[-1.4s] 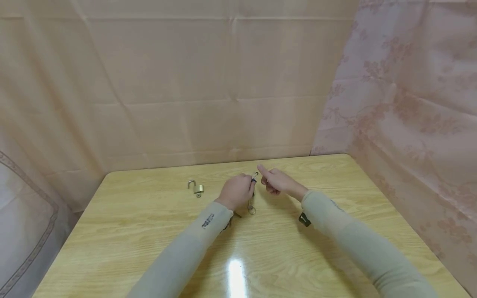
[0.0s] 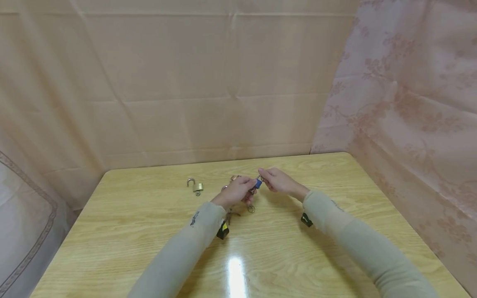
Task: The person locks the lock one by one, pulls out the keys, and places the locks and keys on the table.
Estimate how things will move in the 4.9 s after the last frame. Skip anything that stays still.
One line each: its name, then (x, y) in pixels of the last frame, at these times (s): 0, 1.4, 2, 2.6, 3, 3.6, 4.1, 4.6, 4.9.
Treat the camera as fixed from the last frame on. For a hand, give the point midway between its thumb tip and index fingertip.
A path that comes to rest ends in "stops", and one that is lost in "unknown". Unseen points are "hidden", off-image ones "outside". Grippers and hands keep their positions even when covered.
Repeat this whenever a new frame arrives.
blue padlock: (259, 183) (258, 183) (256, 181) (252, 173) (253, 174) (254, 172) (255, 171) (256, 171) (267, 157)
small key of the blue padlock: hidden (254, 190) (253, 186) (253, 182) (255, 182) (256, 181) (257, 181) (258, 181) (264, 199)
left hand: (258, 185) (259, 186) (256, 184) (252, 176) (254, 178) (257, 181) (258, 180) (259, 182) (265, 200)
right hand: (264, 177) (257, 179) (260, 176) (256, 172) (255, 173) (256, 171) (256, 172) (258, 168) (268, 157)

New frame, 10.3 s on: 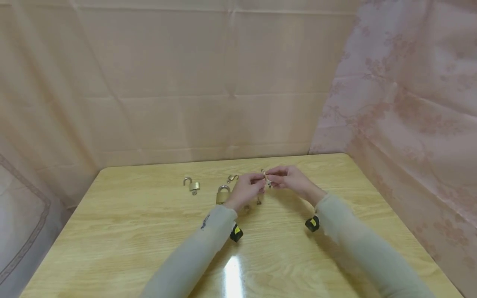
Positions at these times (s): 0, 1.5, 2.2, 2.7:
small brass padlock: (266, 177) (242, 183) stops
keys of the small brass padlock: (270, 185) (244, 195) (244, 196) hidden
left hand: (268, 178) (246, 192) stops
right hand: (268, 176) (245, 179) (244, 181) (246, 175)

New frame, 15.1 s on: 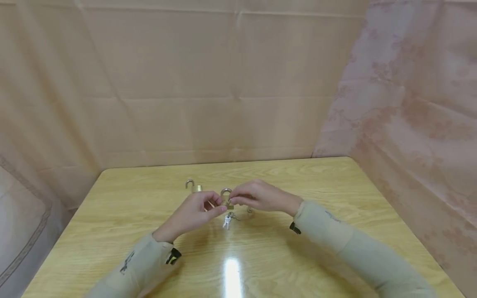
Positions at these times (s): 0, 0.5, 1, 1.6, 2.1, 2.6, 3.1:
tiny brass padlock with key: (227, 204) (222, 197) (222, 196) (220, 194) (219, 196) (216, 191) (213, 184)
left hand: (225, 209) (221, 205) (223, 203) (221, 200) (220, 202) (217, 199) (216, 193)
right hand: (231, 203) (227, 197) (227, 194) (222, 192) (221, 194) (219, 188) (217, 182)

